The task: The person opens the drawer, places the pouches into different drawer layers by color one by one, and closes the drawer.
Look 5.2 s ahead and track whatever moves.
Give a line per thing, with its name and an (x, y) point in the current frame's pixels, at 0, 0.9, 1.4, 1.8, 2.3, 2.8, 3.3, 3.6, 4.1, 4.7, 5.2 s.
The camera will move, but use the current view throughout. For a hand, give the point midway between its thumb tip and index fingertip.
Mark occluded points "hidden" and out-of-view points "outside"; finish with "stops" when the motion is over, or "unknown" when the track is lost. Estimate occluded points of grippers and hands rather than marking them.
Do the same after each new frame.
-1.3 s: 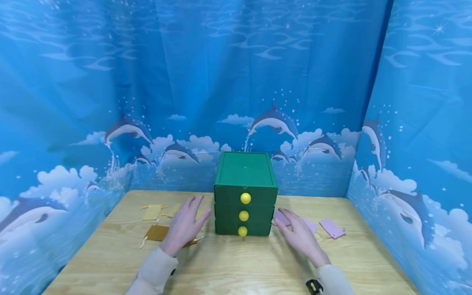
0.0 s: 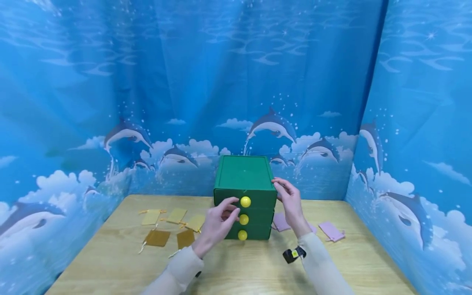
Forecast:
green drawer with yellow knob: (246, 199) (246, 199) (245, 199) (246, 202) (246, 204) (246, 204) (246, 206) (246, 207) (246, 208) stops
left hand: (239, 206) (250, 203) (251, 204) (251, 209) (251, 213) (252, 214) (251, 218) (252, 219) (252, 220) (252, 224) (251, 225)

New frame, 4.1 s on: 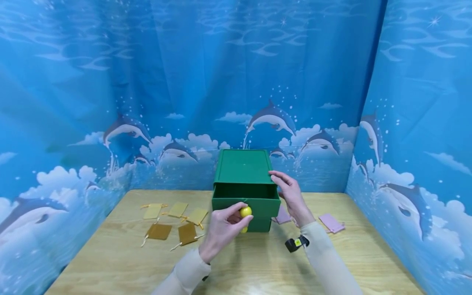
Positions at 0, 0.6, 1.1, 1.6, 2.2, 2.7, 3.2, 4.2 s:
left hand: (251, 214) (251, 217) (250, 218) (236, 215) (213, 211) (202, 206) (194, 206) (188, 230)

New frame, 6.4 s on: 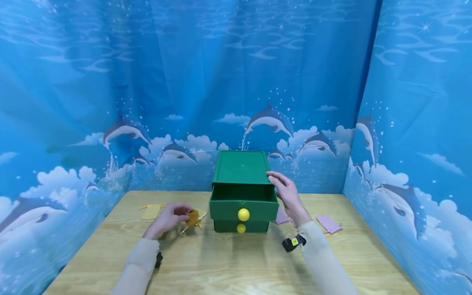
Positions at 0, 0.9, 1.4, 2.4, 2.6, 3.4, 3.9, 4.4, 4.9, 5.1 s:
brown drawstring pouch: (192, 218) (196, 182) (214, 178) (244, 184) (247, 186) (256, 195) (248, 196) stops
left hand: (190, 214) (192, 179) (207, 176) (240, 182) (242, 183) (256, 191) (256, 189) (250, 185) (235, 180) (230, 181)

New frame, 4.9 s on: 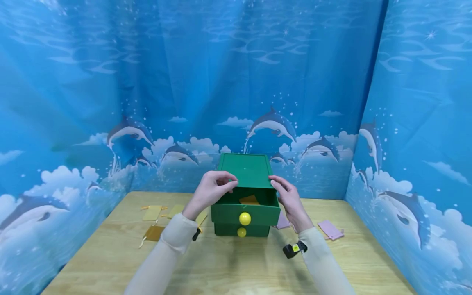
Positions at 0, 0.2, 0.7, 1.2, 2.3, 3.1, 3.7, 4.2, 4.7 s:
left hand: (237, 183) (232, 184) (217, 187) (204, 197) (183, 209) (169, 222) (158, 227) (154, 228) (154, 231)

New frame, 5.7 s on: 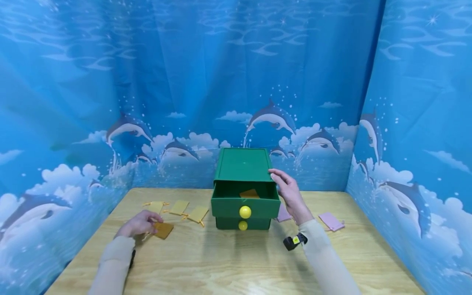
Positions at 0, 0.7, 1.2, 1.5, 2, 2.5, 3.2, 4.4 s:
brown drawstring pouch: (162, 230) (172, 219) (177, 202) (181, 199) (189, 191) (195, 182) (202, 173) (227, 177)
left hand: (158, 229) (167, 218) (171, 201) (174, 198) (185, 193) (189, 184) (196, 175) (221, 180)

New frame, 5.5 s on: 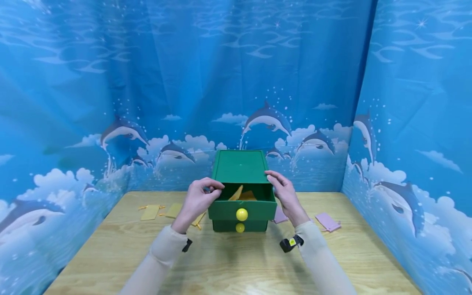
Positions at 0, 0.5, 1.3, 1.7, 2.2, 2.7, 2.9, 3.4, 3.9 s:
left hand: (222, 189) (221, 189) (211, 186) (211, 187) (218, 193) (229, 204) (236, 210) (246, 216) (245, 213)

